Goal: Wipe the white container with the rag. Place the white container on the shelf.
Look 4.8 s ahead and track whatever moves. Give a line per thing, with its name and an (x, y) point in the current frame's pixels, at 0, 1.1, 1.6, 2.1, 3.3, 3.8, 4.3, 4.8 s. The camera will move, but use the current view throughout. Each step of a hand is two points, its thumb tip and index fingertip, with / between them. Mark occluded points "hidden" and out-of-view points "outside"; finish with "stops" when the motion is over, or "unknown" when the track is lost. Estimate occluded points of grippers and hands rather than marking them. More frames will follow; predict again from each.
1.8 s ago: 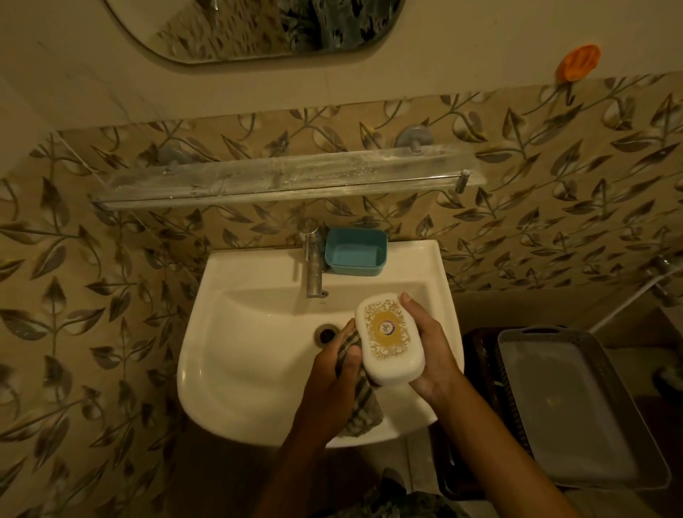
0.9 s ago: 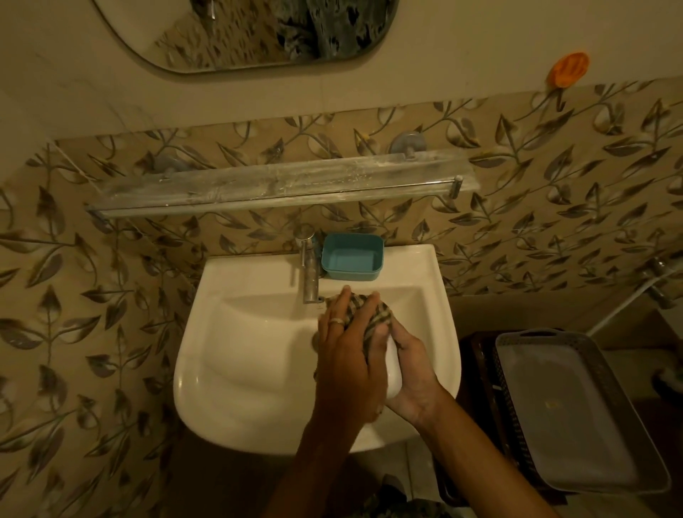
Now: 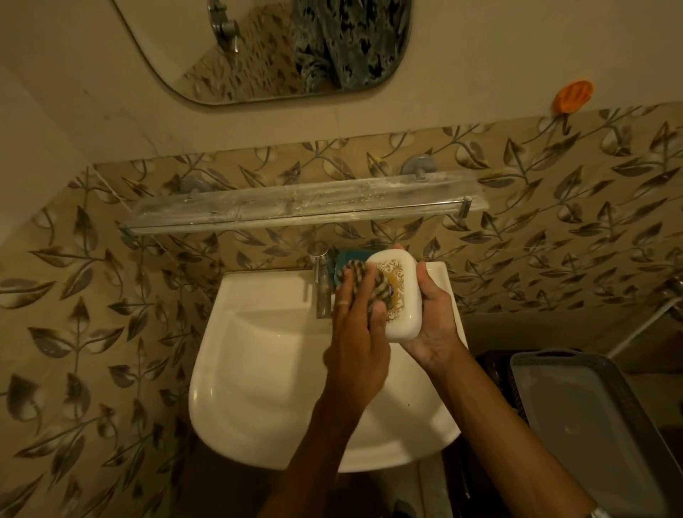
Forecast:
white soap container with gold label: (393, 295) (371, 277) (405, 320) (404, 326) (286, 249) (255, 171) (257, 194) (258, 199)
checkered rag: (363, 283) (386, 286) (311, 349) (278, 282) hidden (267, 265) stops
left hand: (380, 299)/(371, 263) (424, 318)/(421, 279) (288, 307)/(297, 308) (259, 269)/(265, 272) (276, 264)/(269, 240) (229, 195)/(222, 178) (235, 216)/(232, 202) (221, 208)/(220, 200)
right hand: (417, 265)/(384, 260) (401, 286)/(367, 286) (419, 288)/(386, 289) (417, 296)/(388, 296) (281, 262)/(284, 234) (288, 189)/(287, 166) (283, 207)/(287, 189) (301, 203)/(299, 182)

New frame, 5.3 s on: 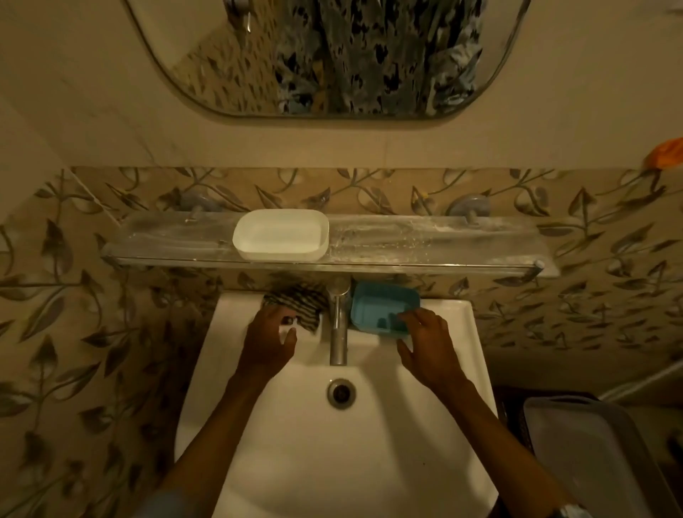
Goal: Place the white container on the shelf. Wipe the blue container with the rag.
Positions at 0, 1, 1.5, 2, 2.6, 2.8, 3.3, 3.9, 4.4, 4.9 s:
checkered rag: (299, 305) (281, 364) (329, 412) (417, 409) (395, 368) (414, 375) (415, 370) (343, 353) (360, 404) (380, 417)
blue plastic container: (384, 308) (420, 399) (396, 445) (427, 466) (411, 440) (424, 439) (429, 441) (430, 408) (413, 393) (449, 401)
left hand: (294, 333)/(293, 321) (270, 347)/(261, 352) (325, 394)/(324, 370) (413, 431)/(415, 401) (386, 374)/(393, 358) (413, 408)/(420, 380) (408, 400)/(423, 372) (325, 337)/(329, 319) (349, 370)/(354, 344) (364, 382)/(378, 359)
right hand: (399, 347)/(400, 320) (440, 403)/(434, 399) (425, 452)/(408, 447) (445, 440)/(418, 454) (430, 432)/(410, 452) (440, 415)/(414, 426) (443, 418)/(417, 432) (479, 428)/(447, 427) (443, 434)/(438, 396) (510, 374)/(471, 385)

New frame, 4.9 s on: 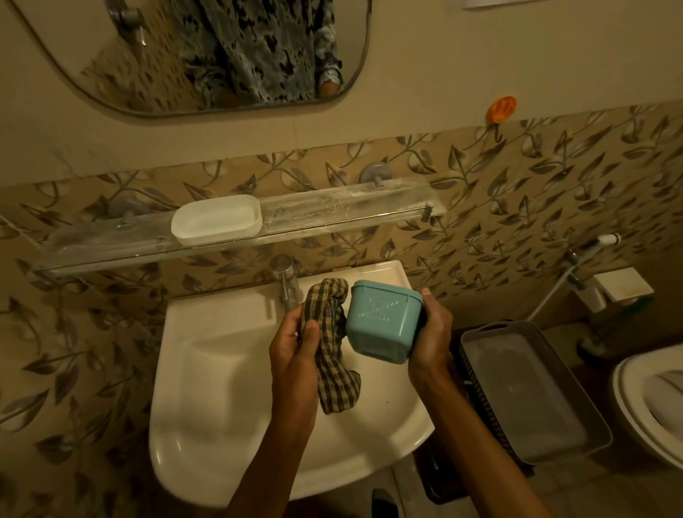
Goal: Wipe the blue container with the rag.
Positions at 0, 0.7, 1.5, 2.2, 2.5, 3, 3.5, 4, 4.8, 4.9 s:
checkered rag: (331, 344) (365, 273) (311, 260) (336, 248) (320, 242) (340, 294) (372, 278) (289, 334) (327, 361) (322, 358)
blue plastic container: (383, 320) (334, 265) (351, 264) (356, 271) (359, 274) (361, 279) (329, 266) (380, 273) (339, 290) (338, 289)
left hand: (313, 320)/(320, 297) (375, 308)/(382, 284) (319, 259)/(307, 236) (346, 281)/(343, 249) (327, 271)/(320, 237) (311, 268)/(304, 237) (371, 310)/(385, 284) (266, 326)/(265, 311) (305, 321)/(313, 303) (300, 318)/(307, 297)
right hand: (423, 289)/(397, 305) (394, 262)/(371, 279) (382, 233)/(368, 260) (381, 225)/(365, 260) (390, 229)/(375, 261) (392, 246)/(381, 277) (389, 260)/(371, 279) (453, 250)/(393, 248) (379, 306)/(364, 279) (374, 322)/(356, 276)

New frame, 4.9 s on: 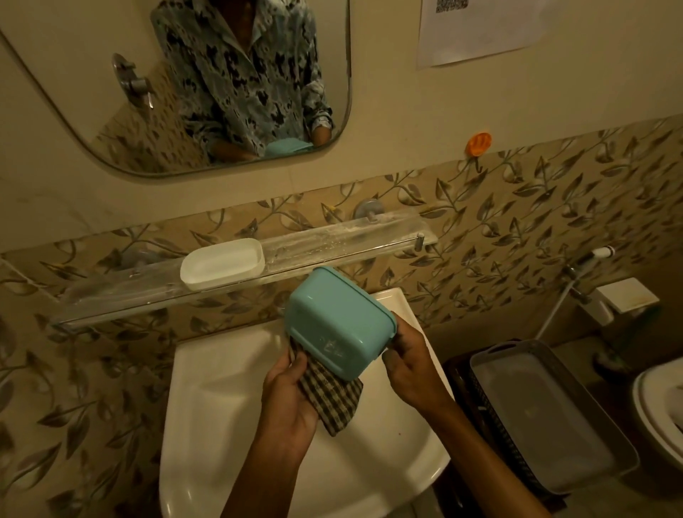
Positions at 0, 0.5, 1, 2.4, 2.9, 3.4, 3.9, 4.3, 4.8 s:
checkered rag: (329, 392) (303, 373) (370, 317) (340, 321) (305, 344) (334, 386) (298, 356) (274, 298) (332, 288)
blue plastic container: (339, 323) (347, 323) (323, 317) (372, 336) (357, 315) (325, 321) (327, 313) (321, 311) (342, 323)
left hand: (305, 353)/(310, 332) (278, 359)/(274, 336) (384, 354)/(389, 321) (332, 318)/(330, 293) (274, 328)/(284, 313) (293, 347)/(306, 334) (265, 325)/(270, 308) (273, 296)/(273, 275) (324, 308)/(334, 276)
right hand: (377, 352)/(356, 309) (389, 309)/(366, 305) (387, 302)/(357, 305) (407, 311)/(389, 331) (401, 285)/(376, 305) (366, 296)/(344, 311) (361, 289)/(351, 304) (351, 285)/(343, 301) (354, 285)/(341, 303)

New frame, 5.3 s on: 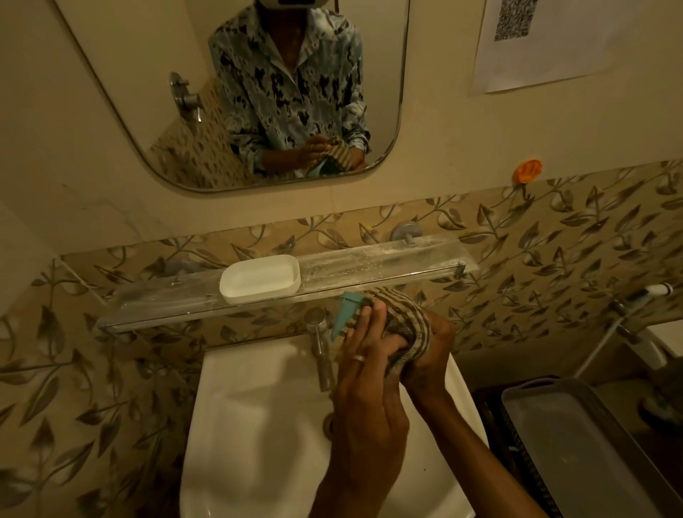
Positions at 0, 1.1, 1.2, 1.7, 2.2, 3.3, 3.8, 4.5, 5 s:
checkered rag: (399, 324) (386, 309) (386, 306) (287, 341) (325, 326) (390, 339) (378, 347) (364, 360) (394, 349)
blue plastic container: (347, 313) (384, 340) (388, 342) (393, 302) (392, 327) (398, 307) (405, 341) (399, 352) (405, 351)
left hand: (393, 352)/(410, 327) (379, 343)/(390, 317) (368, 331)/(374, 302) (260, 315)/(254, 297) (337, 322)/(319, 267) (387, 373)/(402, 335) (367, 326)/(379, 296) (348, 323)/(353, 294) (390, 355)/(397, 320)
right hand: (401, 315)/(379, 312) (409, 305)/(399, 325) (410, 306)/(399, 324) (432, 294)/(406, 292) (422, 299)/(392, 293) (432, 288)/(405, 285) (431, 310)/(409, 303) (428, 323)/(407, 320) (426, 326)/(399, 332)

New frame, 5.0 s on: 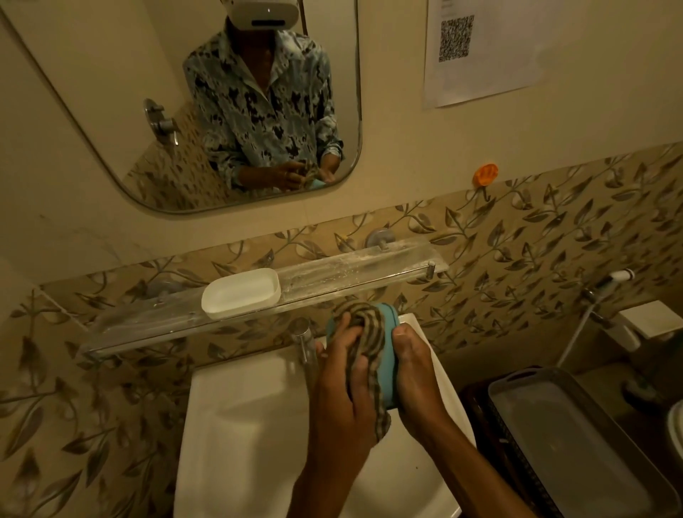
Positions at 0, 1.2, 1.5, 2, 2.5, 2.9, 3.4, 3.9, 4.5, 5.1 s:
checkered rag: (366, 347) (361, 407) (344, 438) (324, 465) (331, 474) (284, 413) (342, 349) (367, 362) (354, 318) (381, 333)
blue plastic container: (382, 350) (375, 348) (398, 331) (352, 389) (365, 411) (374, 362) (379, 364) (380, 370) (373, 330) (367, 300)
left hand: (363, 353)/(368, 320) (338, 378)/(329, 352) (330, 423)/(321, 405) (308, 389)/(345, 401) (337, 432)/(331, 399) (282, 378)/(279, 350) (352, 345)/(340, 327) (375, 357)/(373, 345) (358, 331)/(353, 307) (388, 289)/(395, 278)
right hand: (399, 324)/(375, 333) (404, 325)/(383, 325) (414, 313)/(404, 307) (354, 431)/(337, 410) (406, 362)/(367, 375) (407, 342)/(391, 324) (400, 345)/(392, 331) (395, 349)/(388, 332) (392, 310)/(382, 295) (406, 285)/(388, 272)

